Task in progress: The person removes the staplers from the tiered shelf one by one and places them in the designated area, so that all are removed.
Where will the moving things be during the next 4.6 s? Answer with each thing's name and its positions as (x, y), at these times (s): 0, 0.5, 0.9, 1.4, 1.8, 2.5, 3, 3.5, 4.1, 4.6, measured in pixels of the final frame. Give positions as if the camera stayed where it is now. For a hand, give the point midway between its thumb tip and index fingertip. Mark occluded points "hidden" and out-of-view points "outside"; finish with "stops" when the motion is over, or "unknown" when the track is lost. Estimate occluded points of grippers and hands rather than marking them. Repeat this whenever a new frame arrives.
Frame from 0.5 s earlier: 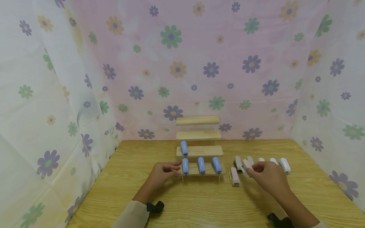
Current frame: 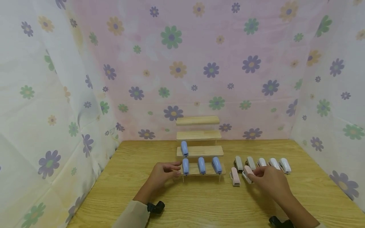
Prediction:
right hand: (253, 177) (252, 179) (252, 181) (251, 181) (251, 181) (244, 169) (227, 159) (212, 155) (193, 148) (188, 148)

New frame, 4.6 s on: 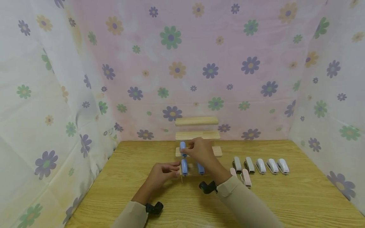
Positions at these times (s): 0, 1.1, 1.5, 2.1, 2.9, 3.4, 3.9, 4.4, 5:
blue mini stapler: (183, 149) (187, 148) (194, 149) (209, 151) (232, 160) (248, 168) (256, 174) (257, 179) (257, 179)
right hand: (187, 149) (189, 149) (197, 150) (213, 152) (236, 160) (252, 170) (261, 175) (261, 179) (261, 179)

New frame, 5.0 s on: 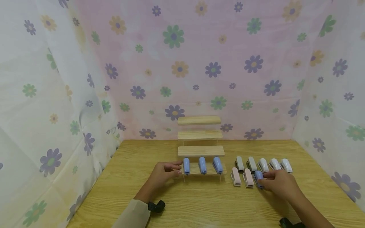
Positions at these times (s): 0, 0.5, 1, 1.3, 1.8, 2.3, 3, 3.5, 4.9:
right hand: (263, 179) (264, 179) (265, 172) (258, 167) (244, 161) (234, 159) (225, 162) (222, 165) (222, 166)

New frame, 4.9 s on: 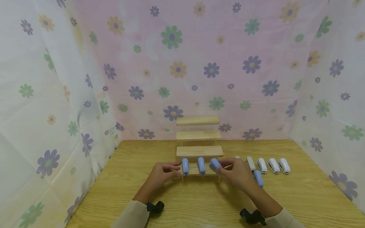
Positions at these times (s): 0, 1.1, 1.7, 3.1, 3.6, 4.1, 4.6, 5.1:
blue mini stapler: (216, 165) (234, 164) (250, 167) (268, 178) (269, 179) stops
right hand: (221, 166) (239, 166) (255, 169) (273, 178) (273, 179) (273, 179) (275, 177) (271, 170)

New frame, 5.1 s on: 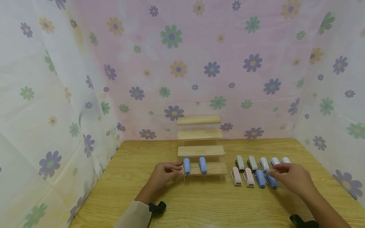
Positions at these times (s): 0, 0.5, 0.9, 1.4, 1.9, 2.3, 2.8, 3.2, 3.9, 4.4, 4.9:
blue mini stapler: (203, 165) (203, 165) (203, 165) (203, 165) (203, 165) (203, 165) (203, 165) (202, 164) (205, 163) (218, 164) (233, 165)
right hand: (274, 170) (253, 163) (236, 158) (223, 156) (212, 161) (206, 165) (206, 165) (205, 167) (208, 165) (221, 166) (238, 167)

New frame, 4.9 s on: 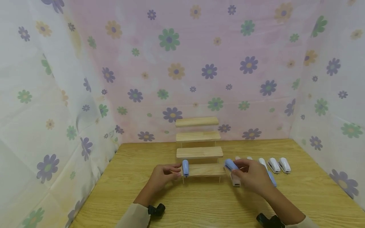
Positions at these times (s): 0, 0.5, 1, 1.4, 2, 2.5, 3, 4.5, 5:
blue mini stapler: (232, 166) (249, 167) (264, 168) (277, 171) (282, 178) stops
right hand: (236, 167) (253, 169) (270, 170) (282, 173) (287, 178) (288, 180) (288, 181) (243, 155) (225, 155)

